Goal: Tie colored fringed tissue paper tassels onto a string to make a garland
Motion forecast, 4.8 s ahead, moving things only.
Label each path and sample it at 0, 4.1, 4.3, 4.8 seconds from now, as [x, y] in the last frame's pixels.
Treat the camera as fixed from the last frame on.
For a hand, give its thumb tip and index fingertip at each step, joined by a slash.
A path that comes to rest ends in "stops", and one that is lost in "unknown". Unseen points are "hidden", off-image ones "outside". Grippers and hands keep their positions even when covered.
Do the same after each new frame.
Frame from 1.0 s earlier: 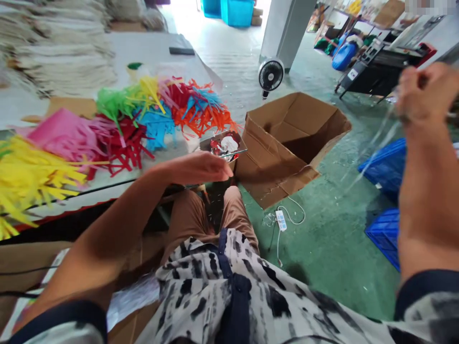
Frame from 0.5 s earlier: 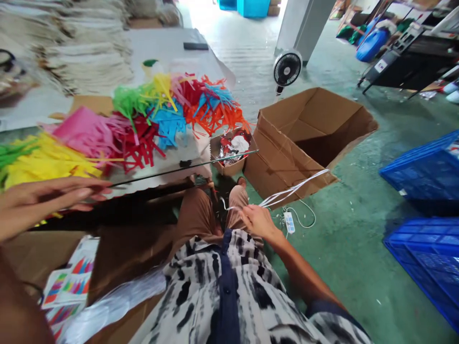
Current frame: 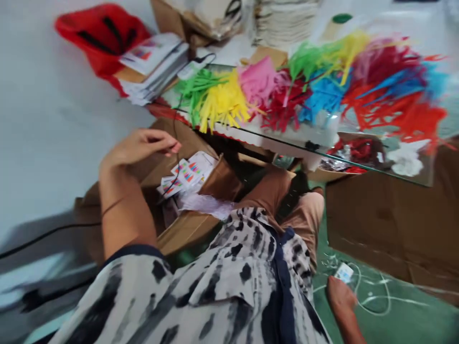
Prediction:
white string: [373, 285] [332, 231] [324, 209] [339, 202]
left hand: [179, 144]/[178, 148] [275, 154]/[262, 155] [335, 193]/[318, 192] [325, 152]/[305, 157]

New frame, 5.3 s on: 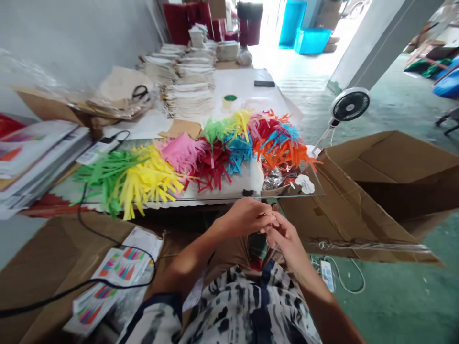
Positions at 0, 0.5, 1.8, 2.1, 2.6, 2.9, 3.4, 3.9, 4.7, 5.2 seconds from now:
white string: [316, 247] [281, 193] [283, 194] [280, 195] [276, 192] [277, 191] [277, 192] [277, 191] [278, 164] [277, 164]
orange paper tassel: [285, 154] [285, 154] [267, 181] [265, 186] [260, 186] [259, 184] [260, 183] stops
left hand: [270, 217]/[262, 226] [278, 169]/[274, 174] [279, 150]/[276, 153] [275, 151]/[273, 156] [273, 153]/[269, 155] [270, 154]/[268, 155] [271, 154]/[265, 156] [267, 151]/[264, 155] [267, 152]/[263, 158] [268, 156]/[265, 159]
right hand: [267, 226]/[261, 214] [291, 194]/[288, 199] [272, 167]/[272, 174] [277, 166]/[276, 173] [270, 167]/[271, 175] [267, 166]/[267, 174] [266, 164]/[265, 172] [269, 166]/[268, 171] [274, 161]/[272, 163] [272, 161]/[270, 162]

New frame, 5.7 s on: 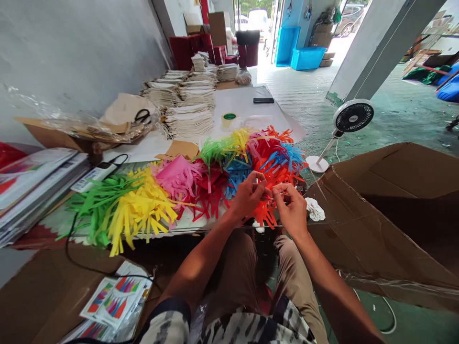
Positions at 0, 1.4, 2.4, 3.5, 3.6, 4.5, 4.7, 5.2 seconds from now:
white string: [280, 193] [277, 196] [273, 203] [278, 193] [277, 192] [277, 193] [276, 194] [271, 194]
orange paper tassel: [265, 208] [263, 215] [251, 222] [268, 210] stops
left hand: [271, 181]/[264, 184] [276, 200]/[266, 192] [270, 207]/[265, 200] [267, 189]/[264, 186] [268, 190]/[265, 188] [269, 187]/[269, 190] [266, 188]/[271, 193] [271, 187]/[266, 191]
right hand: [275, 190]/[272, 192] [301, 171]/[284, 167] [266, 202]/[267, 200] [284, 192]/[282, 196] [284, 191]/[282, 195] [283, 192]/[281, 200] [281, 194]/[279, 201] [280, 196]/[273, 195]

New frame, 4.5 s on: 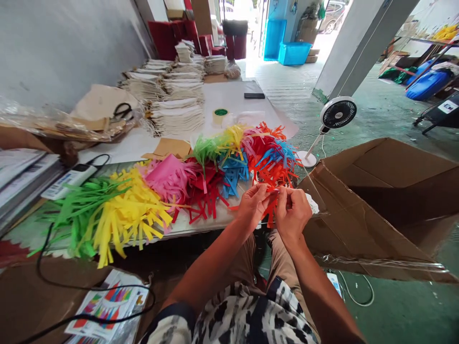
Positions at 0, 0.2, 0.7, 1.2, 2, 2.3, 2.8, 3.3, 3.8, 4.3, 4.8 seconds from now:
white string: [275, 190] [274, 192] [270, 192] [291, 211] [289, 171] [283, 202] [296, 215] [277, 176] [279, 205] [266, 180] [265, 183]
orange paper tassel: [270, 206] [269, 207] [270, 207] [272, 208] [260, 205] stops
blue paper tassel: [278, 155] [278, 155] [278, 155] [278, 155] [278, 155] [285, 150] [261, 152] [255, 179] [253, 188] [250, 189] [249, 189]
left hand: [268, 185]/[267, 187] [266, 186]/[269, 190] [271, 185]/[265, 189] [276, 193]/[274, 195] [264, 166]/[262, 164] [270, 156]/[268, 160] [245, 120]/[242, 126] [261, 173]/[266, 176] [270, 179]/[269, 182] [266, 176]/[260, 175] [262, 176]/[256, 176]
right hand: [282, 189]/[279, 197] [280, 191]/[278, 198] [279, 193]/[272, 192] [286, 188]/[285, 191] [291, 174]/[289, 180] [274, 163]/[271, 165] [268, 172]/[267, 174] [278, 174]/[276, 178] [270, 175]/[272, 180] [265, 176]/[264, 179] [261, 177]/[261, 180]

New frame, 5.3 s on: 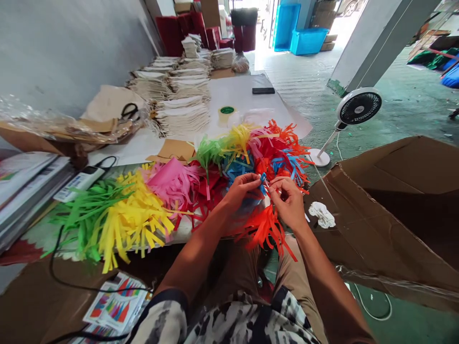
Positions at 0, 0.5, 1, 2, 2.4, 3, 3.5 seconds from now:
white string: [271, 192] [272, 192] [272, 192] [275, 194] [275, 189] [278, 190] [287, 220]
blue paper tassel: [253, 199] [254, 198] [254, 198] [260, 200] [253, 205] [252, 206] [248, 207]
dark red paper tassel: hidden hidden hidden [273, 154] [273, 154] [278, 151] [261, 182]
left hand: [265, 182]/[262, 183] [268, 182]/[262, 184] [268, 183]/[263, 184] [272, 179]/[268, 181] [267, 169]/[267, 171] [269, 165]/[271, 167] [270, 179]/[268, 174]
right hand: [271, 187]/[270, 192] [271, 189]/[271, 193] [273, 188]/[271, 193] [273, 188]/[273, 188] [277, 183]/[275, 186] [279, 181]/[276, 182] [268, 189]/[271, 193]

